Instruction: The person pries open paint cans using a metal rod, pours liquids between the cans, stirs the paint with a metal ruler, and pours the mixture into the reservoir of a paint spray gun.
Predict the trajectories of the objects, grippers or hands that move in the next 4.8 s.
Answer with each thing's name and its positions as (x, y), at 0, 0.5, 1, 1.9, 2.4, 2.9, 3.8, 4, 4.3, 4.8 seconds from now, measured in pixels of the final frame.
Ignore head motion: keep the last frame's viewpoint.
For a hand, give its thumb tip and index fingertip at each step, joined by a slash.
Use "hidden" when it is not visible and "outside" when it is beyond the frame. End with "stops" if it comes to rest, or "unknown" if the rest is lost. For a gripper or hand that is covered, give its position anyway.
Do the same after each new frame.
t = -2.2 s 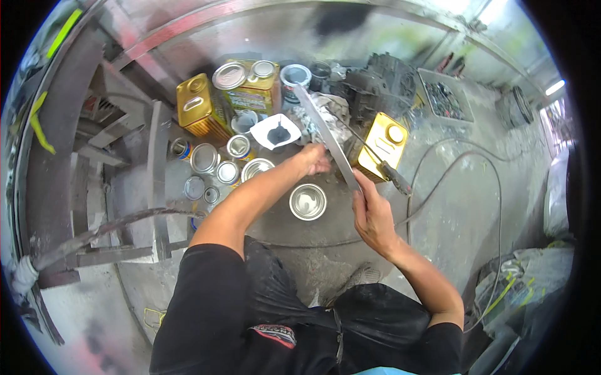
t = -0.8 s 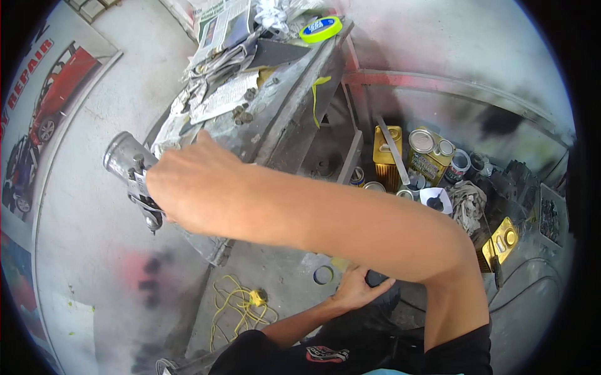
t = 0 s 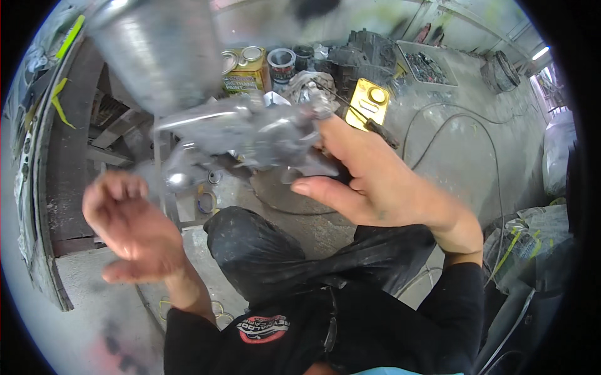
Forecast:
metal spray gun with cup: (221, 122) (314, 135) (307, 172) (270, 189) (285, 176) (305, 121) (486, 155) (453, 183) (405, 186) (353, 186)
spray gun cup lid: hidden (324, 7) (330, 80) (226, 183) (33, 151) hidden hidden hidden hidden hidden
open blue-labelled paint can: (304, 171) (304, 171) (304, 171) (304, 171) (304, 171) (304, 171) (304, 171) (306, 168) (307, 168) (288, 153)
dark air hose: (300, 213) (300, 215) (280, 215) (335, 213) (308, 216) (302, 216) (337, 215) (344, 217) (335, 220) (307, 229)
left hand: (106, 291)/(100, 179) (313, 88)/(293, 26) (337, 152)/(307, 60) (239, 213)/(219, 136) (53, 177)/(21, 133) unknown
right hand: (298, 188)/(309, 149) (343, 194)/(337, 157) (309, 206)/(290, 180) (295, 217)/(281, 184) (306, 210)/(290, 178) (306, 187)/(292, 150) (501, 209)/(483, 191) (452, 224)/(449, 216) (399, 217)/(400, 200) (362, 214)/(360, 196)

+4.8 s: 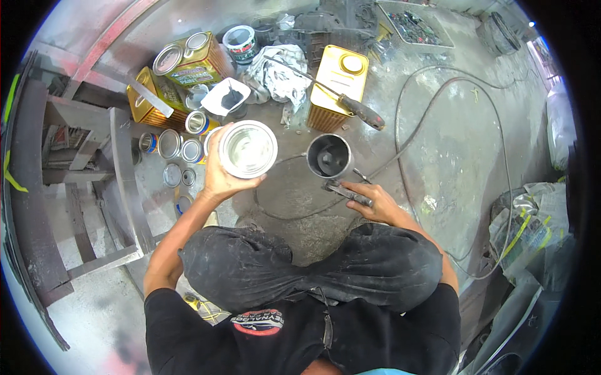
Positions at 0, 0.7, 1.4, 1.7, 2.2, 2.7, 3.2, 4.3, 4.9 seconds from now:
metal spray gun with cup: (333, 174) (316, 178) (315, 177) (315, 177) (336, 171) (376, 142) (381, 132) (397, 130) (390, 147)
open blue-labelled paint can: (246, 150) (295, 158) (304, 162) (298, 158) (225, 178) (205, 180) (205, 183) (213, 184) (213, 184)
dark air hose: (296, 217) (298, 217) (302, 218) (301, 217) (303, 215) (303, 214) (304, 212) (310, 209) (299, 209)
left hand: (261, 176)/(232, 126) (264, 196)/(285, 116) (267, 194)/(302, 117) (269, 192)/(293, 115) (239, 203)/(210, 157) (225, 188)/(191, 176) (225, 190)/(191, 182) (197, 142)/(160, 129) (185, 54)/(172, 53)
right hand: (347, 206)/(343, 184) (328, 204)/(325, 181) (327, 207)/(324, 183) (327, 207)/(324, 184) (339, 206)/(334, 183) (366, 184)/(364, 176) (368, 174)/(368, 169) (383, 172)/(381, 167) (372, 190)/(373, 182)

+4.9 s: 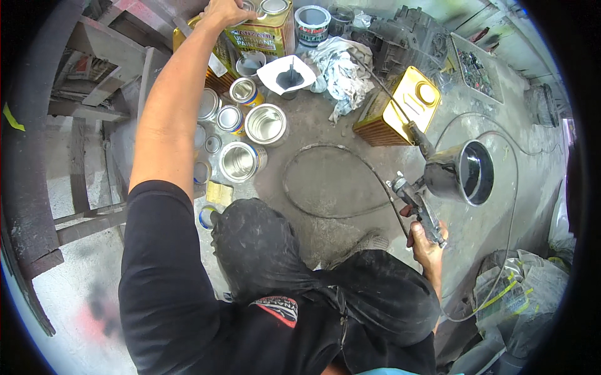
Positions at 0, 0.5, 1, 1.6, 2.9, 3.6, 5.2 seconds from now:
metal spray gun with cup: (437, 187) (432, 182) (426, 187) (421, 186) (426, 180) (427, 183) (417, 162)
round metal paint can: (266, 125) (266, 125) (266, 125) (266, 125) (199, 154) (194, 144) (174, 117)
round metal can lid: (241, 11) (265, 116) (265, 122) hidden (190, 155) (190, 143) hidden
dark air hose: (333, 217) (331, 216) (332, 216) (331, 218) (342, 222) (343, 223) (361, 228)
left hand: (254, 14)/(238, 8) (274, 135)/(270, 103) (270, 141)/(262, 112) (294, 107)/(290, 84) (208, 165)/(179, 134) (205, 149)/(176, 125) (243, 265)/(233, 219)
right hand: (412, 223)/(408, 212) (408, 214)/(405, 205) (401, 221)/(403, 201) (398, 226)/(401, 204) (404, 217)/(403, 209) (407, 218)/(406, 208) (405, 195)/(401, 193)

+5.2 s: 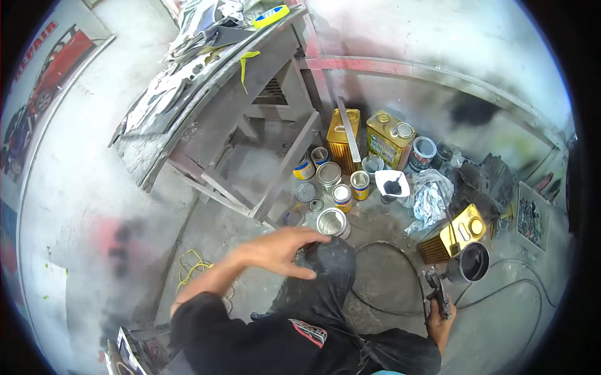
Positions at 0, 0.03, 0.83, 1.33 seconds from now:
metal spray gun with cup: (453, 277) (453, 277) (439, 273) (434, 274)
left hand: (317, 269)/(330, 241) (309, 265)/(322, 234) (161, 78)/(157, 71) (445, 276)/(490, 244)
right hand: (434, 299)/(431, 298) (435, 300)/(433, 298) (424, 305)/(434, 290) (421, 304)/(431, 288)

